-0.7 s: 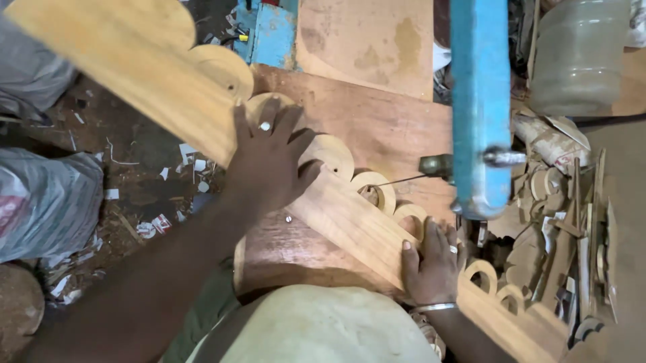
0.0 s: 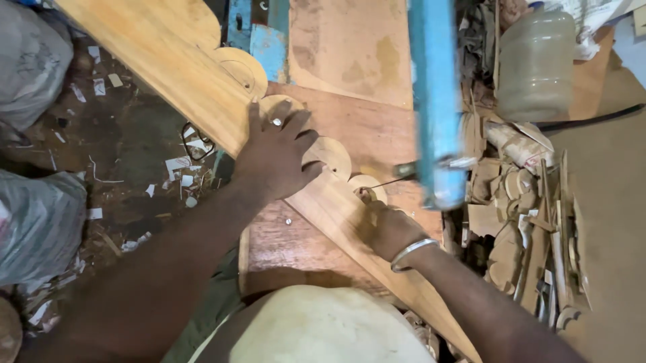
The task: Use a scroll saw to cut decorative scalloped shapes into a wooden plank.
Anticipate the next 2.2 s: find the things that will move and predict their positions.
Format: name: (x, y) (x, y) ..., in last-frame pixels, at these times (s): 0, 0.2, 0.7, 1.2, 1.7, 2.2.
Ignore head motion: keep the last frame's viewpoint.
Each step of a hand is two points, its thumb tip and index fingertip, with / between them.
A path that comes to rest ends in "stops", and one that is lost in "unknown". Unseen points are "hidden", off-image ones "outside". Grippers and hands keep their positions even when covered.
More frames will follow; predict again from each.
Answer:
left hand: (318, 168)/(311, 134) (318, 168)/(310, 134) (317, 167)/(310, 132) (310, 159)/(302, 124) (303, 151)/(294, 116) (300, 150)/(290, 116)
right hand: (363, 231)/(371, 205) (362, 227)/(372, 207) (367, 234)/(378, 209) (404, 269)/(424, 240) (400, 267)/(419, 236) (399, 265)/(419, 232)

